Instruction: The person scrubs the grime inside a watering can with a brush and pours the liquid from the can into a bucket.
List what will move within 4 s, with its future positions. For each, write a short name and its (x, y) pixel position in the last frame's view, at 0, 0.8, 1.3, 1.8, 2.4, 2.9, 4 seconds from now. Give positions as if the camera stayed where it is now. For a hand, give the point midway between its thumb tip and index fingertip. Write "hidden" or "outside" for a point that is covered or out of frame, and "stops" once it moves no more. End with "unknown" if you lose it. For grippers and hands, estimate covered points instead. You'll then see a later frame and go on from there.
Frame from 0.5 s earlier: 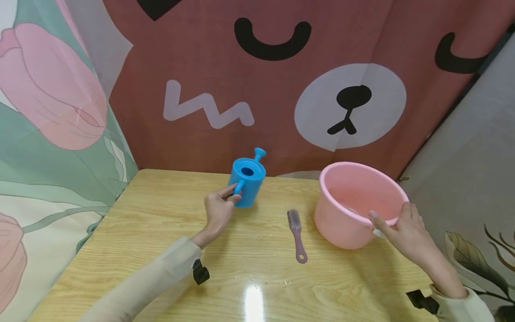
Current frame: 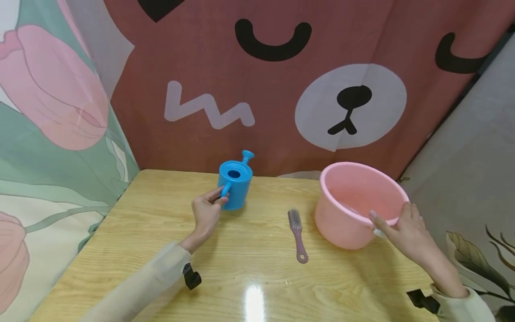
blue plastic watering can: (234, 185) (207, 191) (196, 193) (192, 196) (187, 200) stops
left hand: (228, 191) (198, 197) (187, 200) (183, 204) (179, 204) (176, 207) (168, 206)

